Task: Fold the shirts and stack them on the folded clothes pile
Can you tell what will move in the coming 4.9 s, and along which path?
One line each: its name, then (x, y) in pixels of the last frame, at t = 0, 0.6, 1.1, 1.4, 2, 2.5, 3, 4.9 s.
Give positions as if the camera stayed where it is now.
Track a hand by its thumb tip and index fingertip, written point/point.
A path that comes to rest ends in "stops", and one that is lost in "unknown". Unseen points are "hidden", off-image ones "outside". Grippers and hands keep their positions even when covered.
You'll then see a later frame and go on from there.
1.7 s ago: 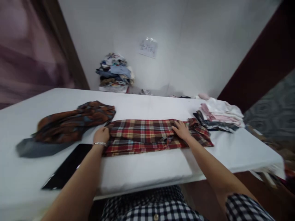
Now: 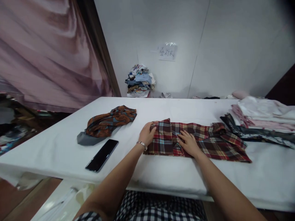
red plaid shirt: (196, 140) (196, 139) (191, 140) (189, 140) (190, 139) (191, 138) (192, 138) (168, 136)
left hand: (157, 128)/(156, 124) (170, 142)/(168, 133) (170, 143)/(168, 134) (171, 144)/(168, 134) (170, 144)/(168, 134) (170, 142)/(167, 133) (169, 141)/(167, 133) (140, 126)/(135, 125)
right hand: (178, 140)/(177, 135) (179, 139)/(177, 135) (166, 123)/(167, 117) (170, 125)/(168, 126) (170, 122)/(172, 125) (171, 116)/(172, 113) (165, 129)/(165, 126) (216, 131)/(219, 134)

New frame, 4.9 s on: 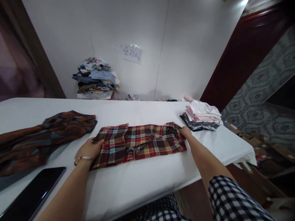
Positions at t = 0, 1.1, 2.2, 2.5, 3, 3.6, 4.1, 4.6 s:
red plaid shirt: (141, 142) (143, 141) (145, 141) (158, 140) (158, 139) (161, 139) (160, 140) (158, 141)
left hand: (104, 138)/(96, 138) (104, 138)/(96, 138) (108, 132)/(105, 135) (144, 122)/(138, 118) (143, 135)/(140, 130) (151, 144)/(148, 136) (148, 133)/(146, 129) (160, 127)/(157, 124)
right hand: (179, 129)/(181, 130) (152, 142)/(152, 134) (147, 144)/(145, 138) (159, 131)/(156, 128) (157, 132)/(158, 125) (161, 132)/(159, 127) (178, 147)/(176, 146) (172, 145)/(168, 146)

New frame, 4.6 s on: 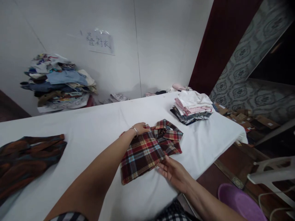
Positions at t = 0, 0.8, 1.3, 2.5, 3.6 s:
red plaid shirt: (150, 149) (133, 122) (132, 165) stops
left hand: (150, 131)/(147, 126) (105, 140)/(99, 136) (119, 182)/(111, 170) (113, 162)/(110, 151) (134, 170)/(127, 155)
right hand: (165, 155)/(162, 155) (151, 136)/(150, 128) (155, 174)/(149, 158) (146, 147)/(145, 136) (133, 160)/(132, 147)

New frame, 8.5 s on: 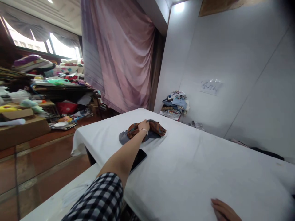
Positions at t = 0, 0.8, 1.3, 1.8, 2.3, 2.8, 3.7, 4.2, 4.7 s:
brown and blue patterned shirt: (147, 130) (202, 179) (200, 172) (188, 176) (184, 176) (187, 180) (184, 181) (192, 172) (210, 164)
left hand: (152, 122)/(151, 124) (192, 178)/(191, 168) (180, 159)/(178, 162) (162, 155)/(160, 158) (162, 156)/(160, 158) (186, 167)/(184, 156) (181, 167)/(180, 166) (169, 136)/(167, 137) (227, 107)/(230, 101)

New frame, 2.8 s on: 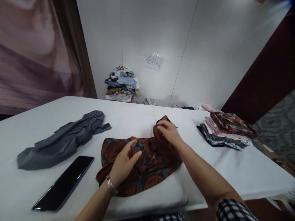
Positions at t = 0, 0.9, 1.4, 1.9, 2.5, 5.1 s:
brown and blue patterned shirt: (143, 163) (143, 162) (145, 154) (159, 137) (156, 149) (159, 144)
left hand: (139, 152)/(137, 141) (136, 154)/(136, 152) (113, 128)/(113, 130) (165, 80)/(167, 75) (144, 148)/(144, 145) (146, 171)/(150, 155)
right hand: (159, 128)/(155, 126) (163, 139)/(164, 138) (183, 121)/(181, 122) (199, 121)/(197, 116) (196, 147)/(197, 141) unknown

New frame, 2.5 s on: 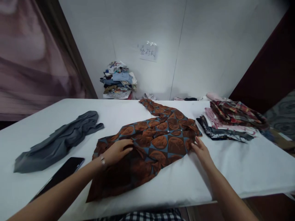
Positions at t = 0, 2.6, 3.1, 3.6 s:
brown and blue patterned shirt: (147, 147) (149, 143) (149, 151) (148, 156)
left hand: (132, 147)/(135, 144) (135, 171)/(140, 154) (125, 190)/(125, 192) (121, 140)/(118, 137)

